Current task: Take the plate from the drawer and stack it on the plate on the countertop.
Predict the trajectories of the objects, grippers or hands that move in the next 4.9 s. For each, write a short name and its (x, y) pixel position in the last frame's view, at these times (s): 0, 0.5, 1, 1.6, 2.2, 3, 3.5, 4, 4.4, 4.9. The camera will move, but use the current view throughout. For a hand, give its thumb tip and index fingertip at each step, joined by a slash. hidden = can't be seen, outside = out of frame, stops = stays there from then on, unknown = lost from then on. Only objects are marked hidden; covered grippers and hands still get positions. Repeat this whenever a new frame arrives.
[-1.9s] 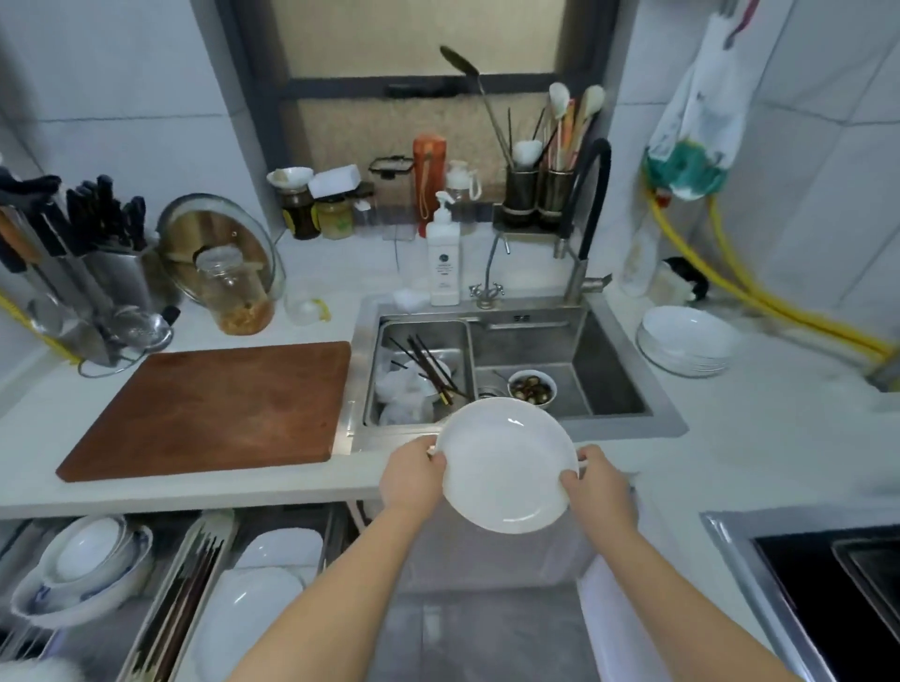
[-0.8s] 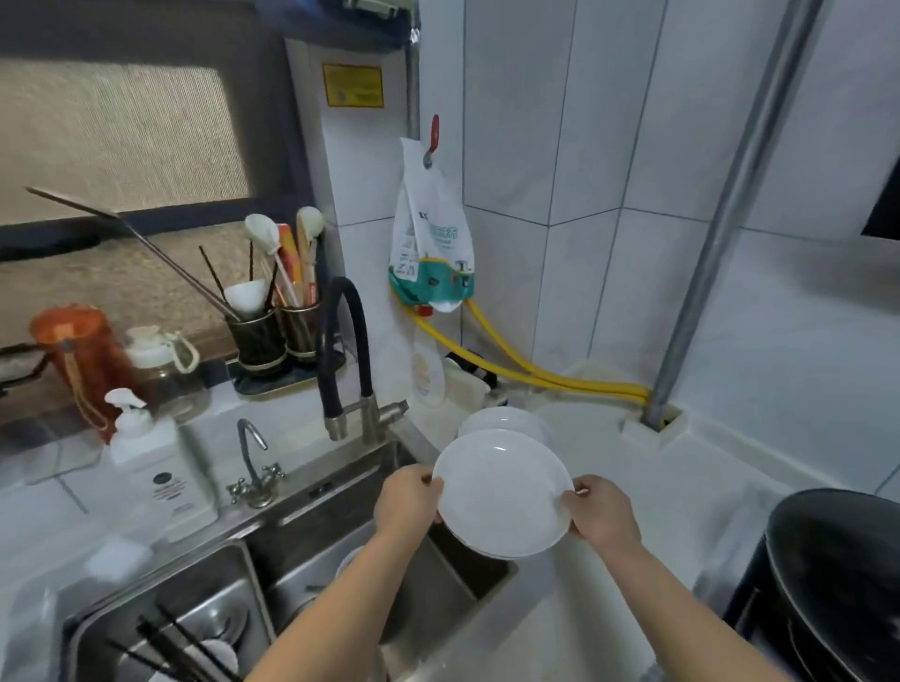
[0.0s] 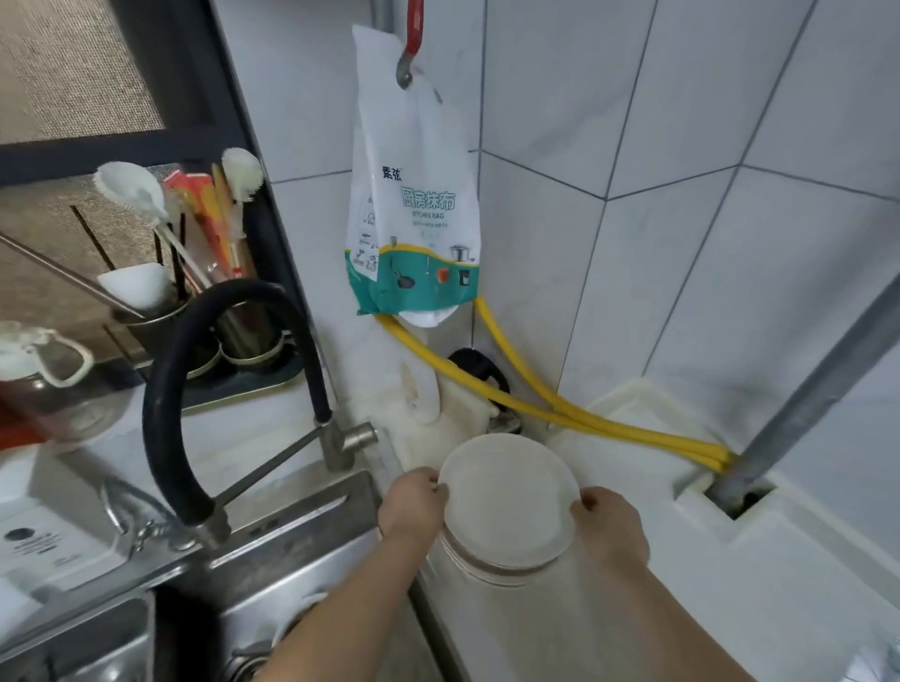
left hand: (440, 485)/(450, 490) (437, 491)/(444, 493) (425, 565)/(410, 575) outside outside unknown
right hand: (581, 508)/(575, 518) (580, 517)/(573, 528) (556, 569)/(554, 567) outside outside unknown

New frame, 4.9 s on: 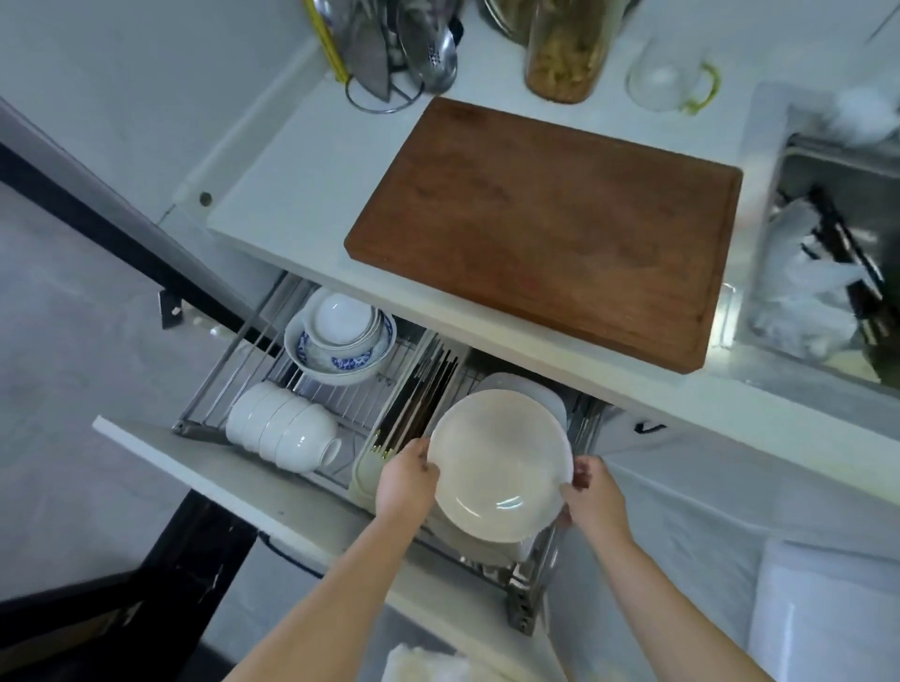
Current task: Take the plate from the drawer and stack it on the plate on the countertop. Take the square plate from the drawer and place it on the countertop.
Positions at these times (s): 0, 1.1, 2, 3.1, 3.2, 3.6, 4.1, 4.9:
round white plate: (499, 465) outside outside outside outside outside outside outside
left hand: (427, 466)/(432, 438) outside outside outside outside outside outside (785, 589)/(747, 581)
right hand: (559, 485)/(563, 464) outside outside outside outside outside outside (871, 607)/(845, 585)

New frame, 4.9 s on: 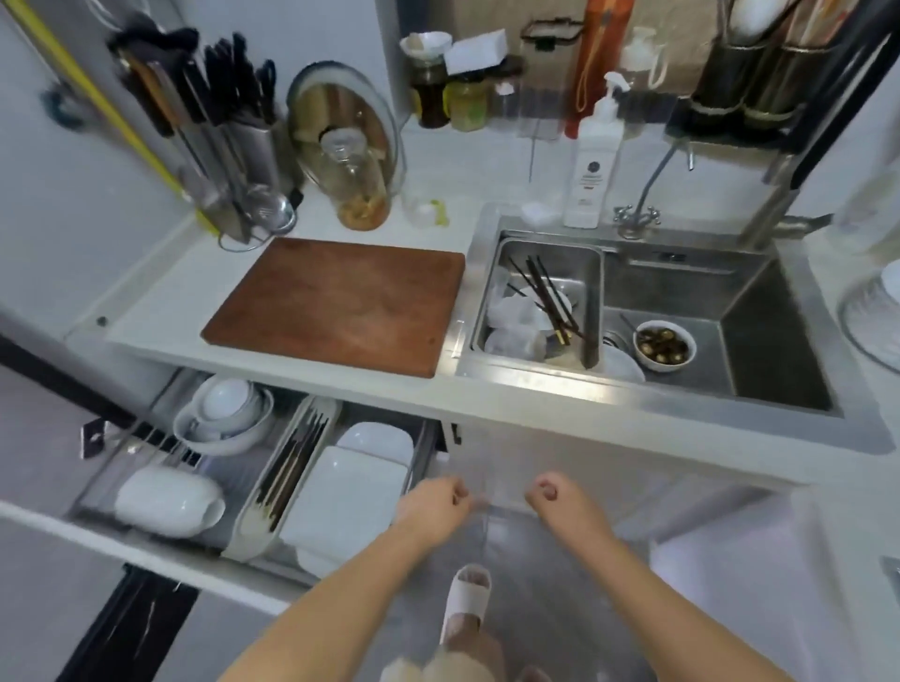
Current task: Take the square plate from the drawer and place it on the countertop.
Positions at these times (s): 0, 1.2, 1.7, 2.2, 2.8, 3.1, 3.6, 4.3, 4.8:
square white plate: (343, 502) (329, 473) (333, 478) (309, 471) (459, 494) (648, 505) outside outside outside
left hand: (474, 493)/(465, 500) (307, 488)/(311, 478) (294, 484)/(305, 478) (272, 466)/(289, 460) (402, 464)/(420, 453) (553, 451)/(581, 446) (791, 392)/(830, 399) outside outside
right hand: (529, 494)/(529, 490) (359, 511)/(394, 503) (366, 521)/(395, 510) (363, 502)/(379, 501) (546, 530)/(545, 515) (743, 565)/(739, 546) outside outside outside

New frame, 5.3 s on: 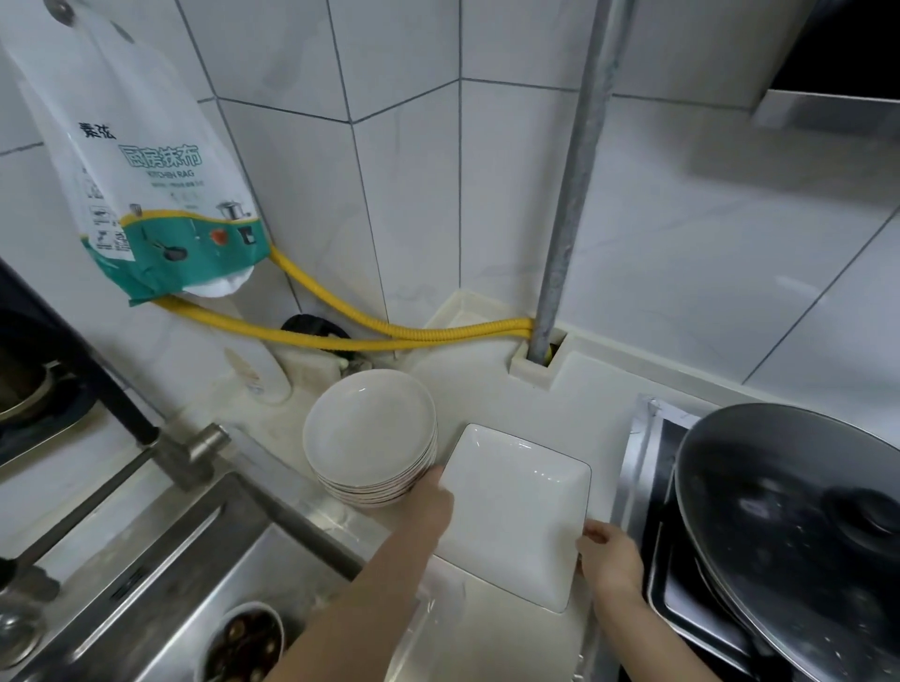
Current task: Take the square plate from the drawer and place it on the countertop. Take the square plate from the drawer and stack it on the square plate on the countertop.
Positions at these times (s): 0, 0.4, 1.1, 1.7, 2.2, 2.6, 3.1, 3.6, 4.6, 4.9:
left hand: (440, 500)/(456, 486) (438, 525)/(446, 505) outside outside unknown
right hand: (580, 548)/(573, 526) (558, 564)/(559, 544) outside outside unknown

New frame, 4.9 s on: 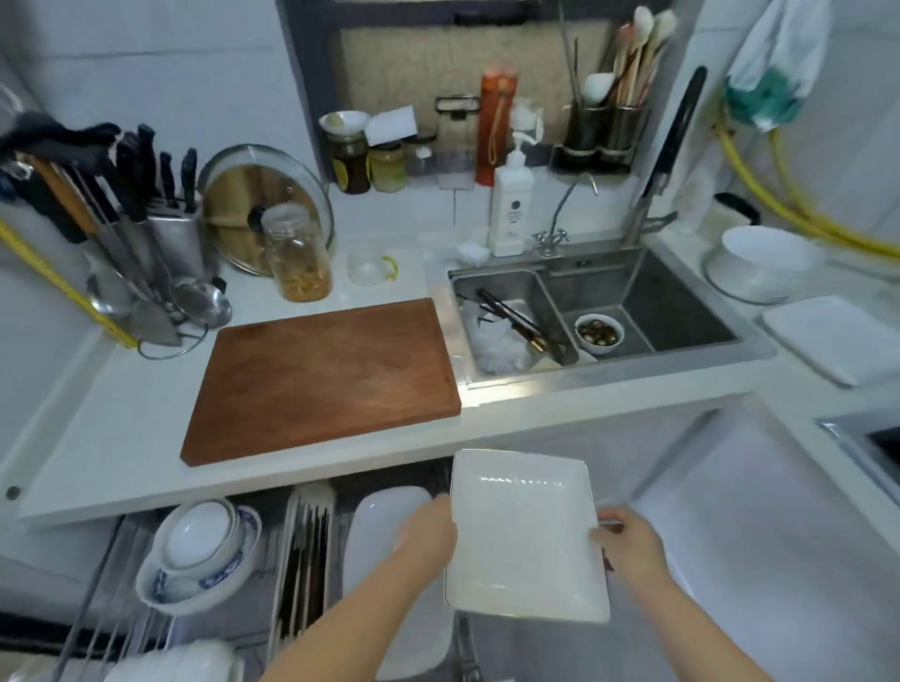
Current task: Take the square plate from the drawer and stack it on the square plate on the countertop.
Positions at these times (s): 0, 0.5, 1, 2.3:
square white plate: (526, 534) (701, 460) (796, 385) (833, 338)
left hand: (442, 521)/(451, 519) (631, 439)/(635, 433) (730, 348)/(743, 349) (779, 294)/(794, 301)
right hand: (597, 539)/(588, 522) (799, 476)/(792, 457) outside/(897, 399) (899, 369)/(893, 352)

